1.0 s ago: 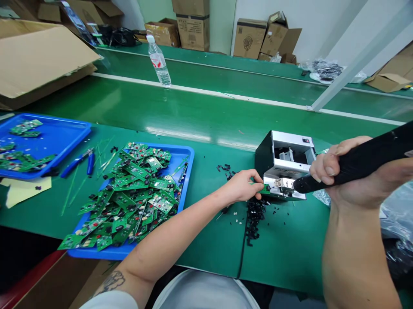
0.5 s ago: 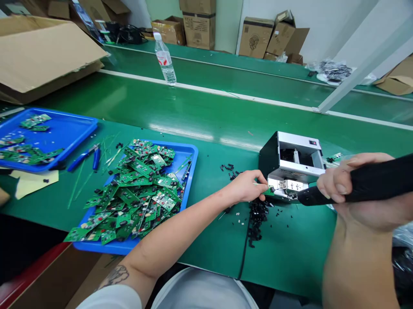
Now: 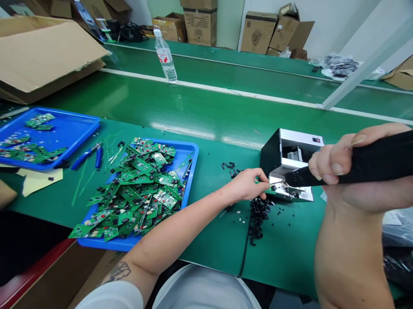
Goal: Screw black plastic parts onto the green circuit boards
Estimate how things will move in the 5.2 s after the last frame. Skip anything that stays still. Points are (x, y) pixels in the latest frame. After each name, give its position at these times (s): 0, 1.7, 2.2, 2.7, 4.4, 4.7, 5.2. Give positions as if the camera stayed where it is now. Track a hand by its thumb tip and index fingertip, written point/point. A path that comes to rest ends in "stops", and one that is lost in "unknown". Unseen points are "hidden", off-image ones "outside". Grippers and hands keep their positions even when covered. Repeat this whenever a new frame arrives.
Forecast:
black electric screwdriver: (355, 164) (376, 187) (366, 187) (355, 186) (317, 211) (324, 211) (324, 211)
green circuit board: (268, 188) (270, 189) (270, 188) (269, 188) (247, 201) (245, 201) (250, 198)
left hand: (271, 186)/(267, 186) (270, 186)/(266, 186) (270, 187)/(267, 186) (270, 186)/(267, 186) (256, 199)/(251, 198) (257, 199)/(252, 198) (256, 205)/(259, 203)
right hand: outside/(354, 142) outside/(365, 171) unknown

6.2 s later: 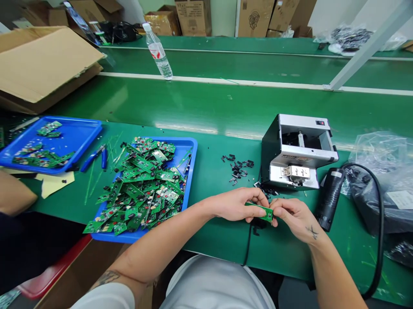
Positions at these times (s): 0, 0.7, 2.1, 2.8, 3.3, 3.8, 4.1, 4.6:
black electric screwdriver: (329, 199) (329, 199) (358, 201) hidden outside (398, 143) (377, 132) (386, 130)
green circuit board: (260, 211) (260, 203) (267, 175) stops
small black plastic part: (272, 214) (271, 204) hidden hidden hidden hidden hidden hidden
left hand: (268, 214)/(267, 210) (269, 204)/(266, 203) (269, 174)/(266, 175) (273, 175)/(267, 174) stops
right hand: (273, 210)/(273, 221) (273, 207)/(269, 208) (343, 190)/(336, 183) unknown

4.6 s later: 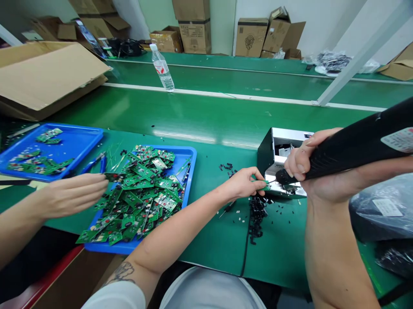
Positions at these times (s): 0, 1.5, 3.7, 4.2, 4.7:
black electric screwdriver: (345, 149) (362, 174) hidden hidden (313, 209)
green circuit board: (264, 185) (266, 185) (227, 143) stops
left hand: (268, 184)/(263, 183) (267, 184)/(263, 183) (223, 158)/(229, 152) (139, 169)/(151, 159) (178, 166)/(184, 157)
right hand: outside/(313, 145) outside/(355, 153) unknown

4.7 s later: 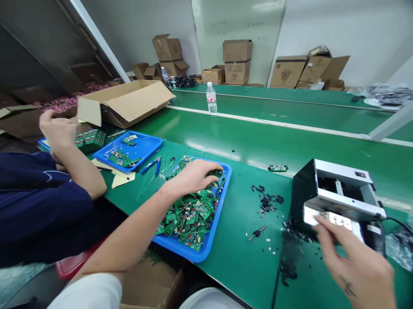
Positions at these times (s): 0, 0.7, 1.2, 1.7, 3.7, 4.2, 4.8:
black electric screwdriver: (376, 240) (376, 240) (376, 240) (376, 240) outside outside outside
green circuit board: (216, 183) (249, 189) (265, 215) (270, 225) (298, 213) stops
small black plastic part: hidden (261, 190) (279, 220) (284, 234) (307, 215) (307, 217) hidden
left hand: (219, 179)/(223, 171) (254, 196)/(257, 189) (269, 219)/(273, 214) (275, 230)/(278, 224) (304, 216)/(298, 212) stops
right hand: (305, 226)/(303, 214) (260, 191)/(262, 186) (281, 216)/(275, 214) (287, 229)/(282, 227) unknown

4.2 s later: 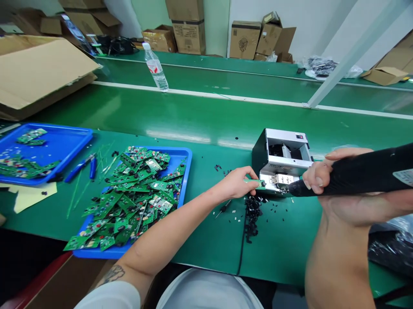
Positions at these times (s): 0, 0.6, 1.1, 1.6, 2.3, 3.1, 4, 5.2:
black electric screwdriver: (355, 175) (334, 149) (331, 144) (363, 172) (357, 170) hidden (338, 168) hidden
green circuit board: (257, 183) (257, 182) (258, 182) (257, 183) (259, 185) (257, 183) (258, 184) (237, 196)
left hand: (261, 184)/(257, 183) (260, 185)/(258, 183) (261, 185)/(257, 183) (261, 184)/(257, 183) (261, 185)/(257, 184) (261, 186)/(258, 184) (262, 186)/(258, 184) (243, 194)/(239, 190)
right hand: outside/(330, 161) outside/(309, 137) outside/(302, 146) unknown

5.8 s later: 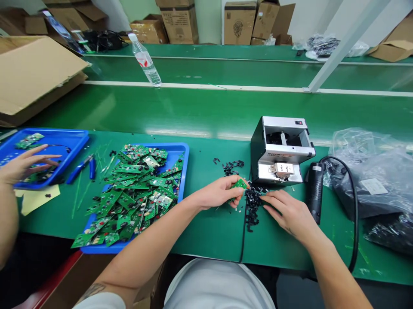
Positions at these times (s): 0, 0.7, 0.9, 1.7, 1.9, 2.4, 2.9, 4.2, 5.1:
green circuit board: (239, 186) (249, 207) (249, 211) (249, 205) (250, 205) (250, 204) (250, 204) (252, 174) (255, 174)
small black plastic part: (260, 197) (260, 207) (260, 213) (261, 207) (261, 207) (260, 206) (261, 206) hidden hidden
left hand: (248, 190)/(249, 190) (251, 206)/(254, 207) (252, 209)/(257, 208) (252, 202)/(258, 205) (253, 202)/(258, 204) (253, 202)/(258, 205) (253, 202)/(258, 205) (253, 174)/(257, 173) (255, 172)/(256, 172)
right hand: (269, 207)/(261, 200) (265, 208)/(263, 215) (261, 210)/(261, 220) (262, 207)/(260, 212) stops

